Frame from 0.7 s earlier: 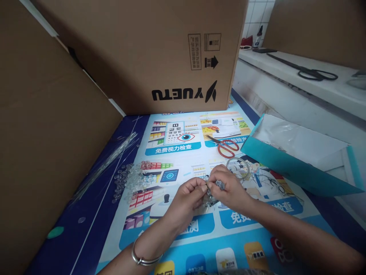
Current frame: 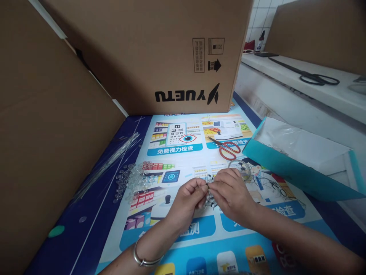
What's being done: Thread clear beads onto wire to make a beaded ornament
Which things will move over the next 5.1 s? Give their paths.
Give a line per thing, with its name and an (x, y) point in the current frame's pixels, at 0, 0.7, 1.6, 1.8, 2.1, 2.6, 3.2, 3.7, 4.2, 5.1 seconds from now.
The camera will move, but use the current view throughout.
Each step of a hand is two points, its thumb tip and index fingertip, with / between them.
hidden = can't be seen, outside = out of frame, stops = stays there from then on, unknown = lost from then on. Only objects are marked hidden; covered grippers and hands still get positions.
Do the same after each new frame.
clear bead and wire ornament: (209, 191) (207, 181) (207, 188) (209, 188) (205, 182) (200, 175) (198, 171) stops
left hand: (207, 185)/(206, 192) (207, 188)/(209, 196) (210, 193)/(212, 181) (211, 193)/(214, 185) (211, 192)/(212, 183) (201, 186)/(205, 175) (199, 181)/(198, 171) (196, 179)/(199, 172) (189, 175)/(190, 171) (196, 179)/(199, 174)
right hand: (213, 189)/(211, 190) (213, 189)/(212, 192) (215, 186)/(215, 192) (216, 186)/(216, 191) (226, 179)/(225, 183) (214, 192)/(212, 196) (227, 175)/(225, 178) (261, 184)/(258, 187) (248, 198)/(243, 197) (247, 203)/(243, 204)

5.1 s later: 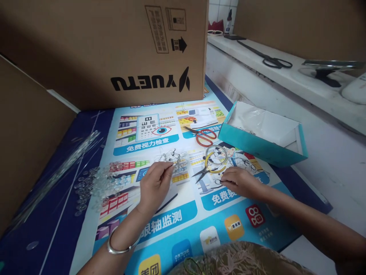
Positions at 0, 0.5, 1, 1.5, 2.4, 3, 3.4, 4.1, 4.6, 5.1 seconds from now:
clear bead and wire ornament: (174, 162) (174, 162) (175, 162) (174, 160) (170, 161) (169, 162) (168, 163) (171, 162) (170, 166) (171, 170)
left hand: (172, 169)/(174, 164) (172, 169)/(174, 165) (171, 168)/(173, 164) (171, 168)/(173, 163) (173, 179)/(175, 170) (177, 190)/(176, 194) (176, 190)/(174, 195) (164, 175)/(166, 176) (163, 175)/(164, 182) (161, 177)/(164, 182)
right hand: (224, 182)/(221, 183) (241, 167)/(239, 168) (270, 147)/(268, 147) (224, 185)/(220, 184) (186, 178)/(185, 181) (184, 194)/(181, 189) (183, 190)/(180, 192) (182, 191)/(178, 194) (185, 182)/(180, 182) (187, 196)/(185, 198)

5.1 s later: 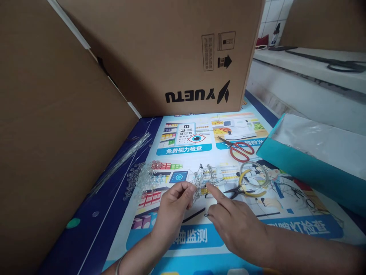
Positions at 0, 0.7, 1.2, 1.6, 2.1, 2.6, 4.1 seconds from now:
left hand: (193, 187)/(195, 194) (191, 186)/(191, 193) (190, 187)/(196, 189) (200, 204)/(207, 193) (197, 206)/(210, 190) (188, 188)/(191, 186) (196, 200)/(197, 194)
right hand: (218, 218)/(215, 220) (215, 210)/(214, 215) (215, 214)/(214, 219) (216, 211)/(214, 215) (217, 208)/(215, 211) (220, 197)/(222, 206) (220, 189)/(224, 197)

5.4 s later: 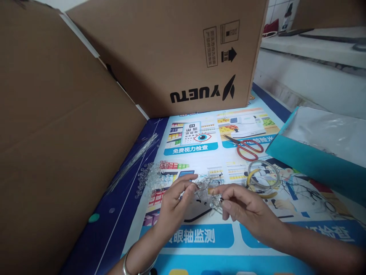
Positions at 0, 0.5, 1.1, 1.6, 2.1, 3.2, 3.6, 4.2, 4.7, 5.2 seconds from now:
left hand: (192, 187)/(198, 190) (190, 184)/(196, 188) (195, 185)/(197, 189) (201, 197)/(206, 196) (202, 206)/(211, 194) (205, 210)/(211, 201) (204, 203)/(208, 203) (194, 189)/(195, 195) (192, 194)/(192, 201) (196, 192)/(197, 197)
right hand: (224, 202)/(227, 215) (224, 203)/(227, 215) (222, 209)/(224, 220) (222, 223)/(218, 226) (225, 224)/(217, 221) (219, 230)/(217, 220) (220, 231)/(219, 222) (222, 251)/(219, 244) (219, 243)/(217, 240) (221, 226)/(218, 225)

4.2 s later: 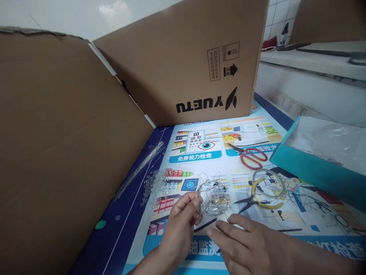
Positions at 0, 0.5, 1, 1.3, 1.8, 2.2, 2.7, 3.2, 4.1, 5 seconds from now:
clear bead and wire ornament: (213, 198) (213, 199) (213, 197) (214, 198) (222, 202) (218, 204) (218, 202) (213, 209) (208, 212) (208, 211)
left hand: (198, 198)/(199, 203) (197, 202)/(196, 209) (200, 200)/(201, 206) (205, 202)/(207, 205) (209, 205)/(210, 211) (206, 203)/(209, 206) (205, 199)/(208, 196) (200, 198)/(203, 199) (200, 191)/(201, 195) (200, 192)/(200, 195)
right hand: (227, 264)/(223, 256) (224, 255)/(222, 252) (225, 237)/(223, 236) (229, 241)/(222, 240) (230, 249)/(225, 246) (235, 215)/(229, 215) (234, 207)/(232, 210) (229, 210)/(236, 221) (223, 213)/(232, 226) (224, 213)/(230, 225)

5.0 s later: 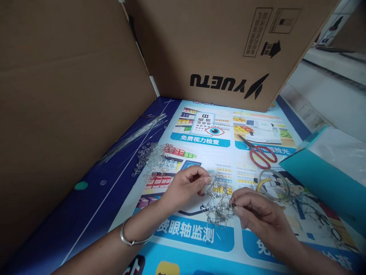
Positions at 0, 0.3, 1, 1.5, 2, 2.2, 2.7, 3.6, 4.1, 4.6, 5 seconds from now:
clear bead and wire ornament: (218, 202) (218, 202) (219, 202) (221, 199) (221, 200) (221, 200) (226, 196) (228, 197) (226, 197) (222, 199) (224, 201)
left hand: (211, 179)/(209, 182) (209, 179)/(211, 179) (209, 187)/(213, 189) (208, 198)/(218, 199) (210, 203)/(219, 203) (209, 203)/(219, 201) (209, 204)/(221, 201) (211, 202)/(214, 189) (214, 196)/(217, 197) (211, 190)/(211, 194) (207, 197)/(207, 201)
right hand: (238, 209)/(244, 223) (238, 210)/(238, 218) (236, 223)/(228, 220) (238, 225)/(228, 219) (238, 215)/(231, 210) (236, 214)/(230, 208) (239, 235)/(232, 221) (239, 242)/(229, 226) (234, 245)/(228, 231) (242, 238)/(228, 225) (234, 250)/(227, 236)

